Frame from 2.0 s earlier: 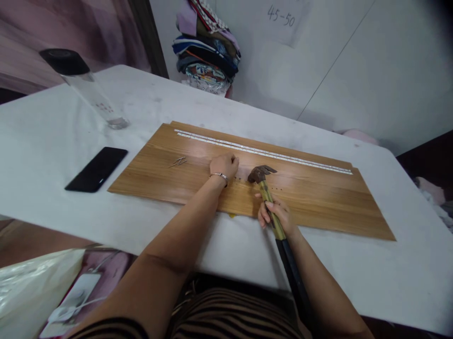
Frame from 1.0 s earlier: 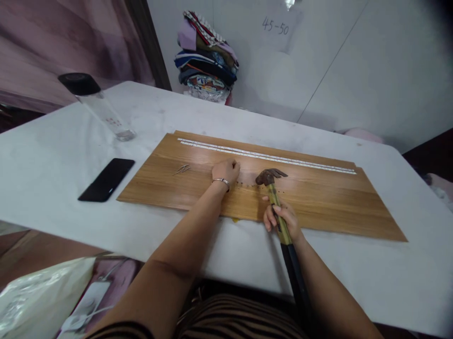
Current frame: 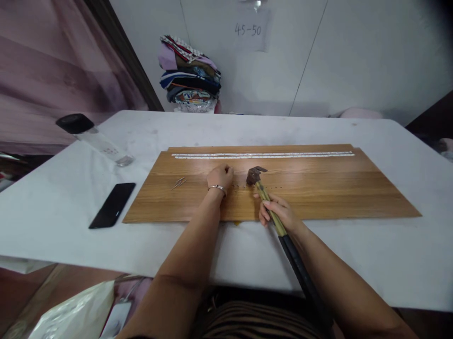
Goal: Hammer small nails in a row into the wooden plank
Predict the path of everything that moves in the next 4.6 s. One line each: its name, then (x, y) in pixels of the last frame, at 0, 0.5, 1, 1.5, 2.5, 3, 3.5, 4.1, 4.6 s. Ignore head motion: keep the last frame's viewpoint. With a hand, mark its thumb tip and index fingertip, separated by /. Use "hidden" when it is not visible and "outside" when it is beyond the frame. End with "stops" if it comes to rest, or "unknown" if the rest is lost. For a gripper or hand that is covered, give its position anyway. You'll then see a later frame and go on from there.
claw hammer with yellow and black handle: (282, 232) (283, 233) (282, 230) (283, 231) (288, 234) (289, 240) (292, 239) (287, 239) (292, 238)
right hand: (262, 202)/(256, 199) (264, 204)/(255, 199) (260, 199)/(252, 196) (260, 199)/(252, 197) (271, 201)/(261, 194) (272, 206)/(263, 200) (276, 205)/(266, 198) (268, 206)/(258, 199) (272, 205)/(261, 200)

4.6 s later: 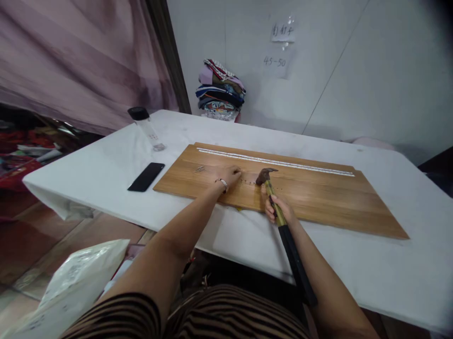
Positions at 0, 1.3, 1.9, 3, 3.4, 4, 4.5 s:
left hand: (239, 173)/(242, 175) (200, 171)/(199, 168) stops

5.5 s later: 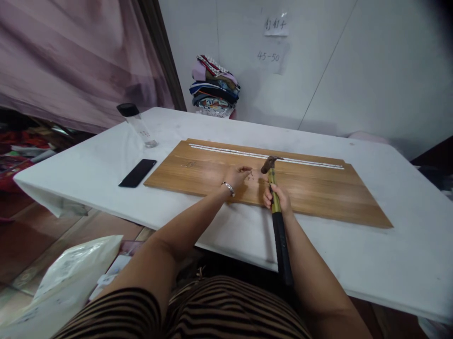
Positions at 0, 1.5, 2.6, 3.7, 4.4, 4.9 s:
right hand: (270, 184)/(265, 180) (264, 189)/(258, 183) (262, 190)/(256, 185) stops

